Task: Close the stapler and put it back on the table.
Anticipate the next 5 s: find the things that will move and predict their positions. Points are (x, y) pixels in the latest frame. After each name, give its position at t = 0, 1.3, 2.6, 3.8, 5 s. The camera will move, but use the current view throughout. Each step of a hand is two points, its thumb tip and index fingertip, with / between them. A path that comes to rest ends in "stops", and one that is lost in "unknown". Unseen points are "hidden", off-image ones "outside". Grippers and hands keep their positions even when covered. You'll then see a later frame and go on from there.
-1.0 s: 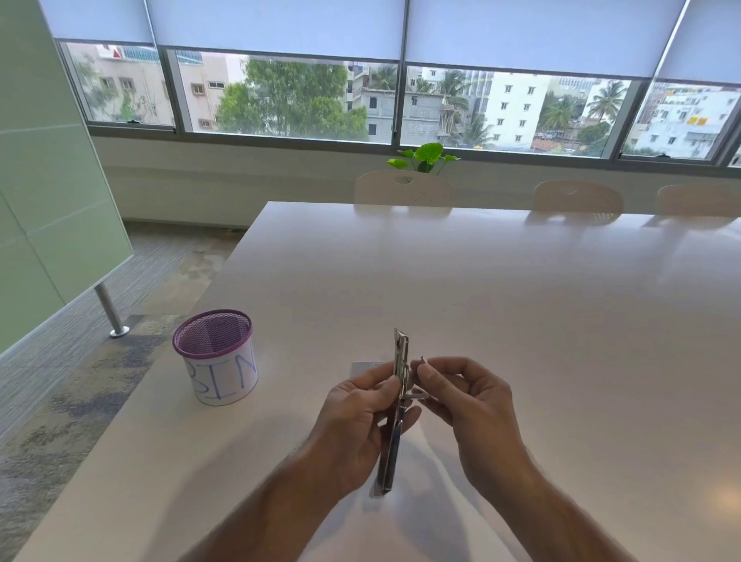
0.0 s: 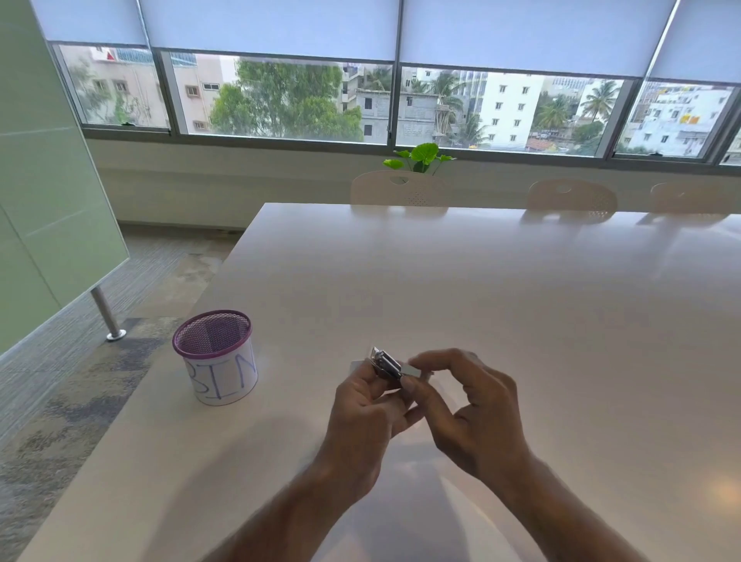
metal stapler: (388, 366) (396, 373) (408, 378) (420, 381) (409, 380)
left hand: (410, 395)/(420, 371) (421, 385)/(419, 375) (412, 388)/(404, 371) (380, 370)/(373, 345) (388, 367)/(380, 350)
right hand: (411, 376)/(412, 366) (409, 389)/(417, 373) (429, 404)/(428, 357) (438, 396)/(407, 373) (405, 372)/(394, 390)

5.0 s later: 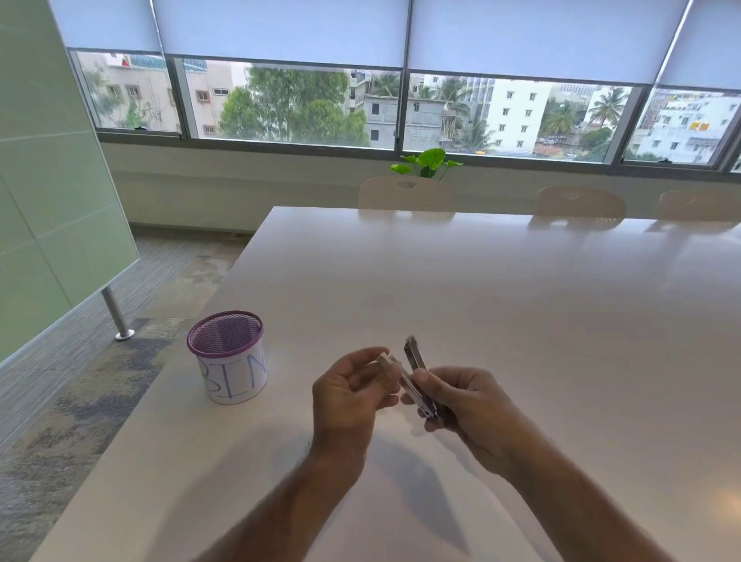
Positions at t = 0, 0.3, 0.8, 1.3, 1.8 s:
metal stapler: (418, 382) (412, 393) (376, 423) (371, 422) (371, 417)
left hand: (398, 369)/(389, 352) (398, 376)/(385, 348) (322, 349)/(372, 383) (320, 347)/(367, 387) (343, 341)/(371, 382)
right hand: (414, 375)/(404, 392) (408, 393)/(388, 407) (362, 429)/(358, 450) (358, 424)/(348, 442) (358, 426)/(359, 425)

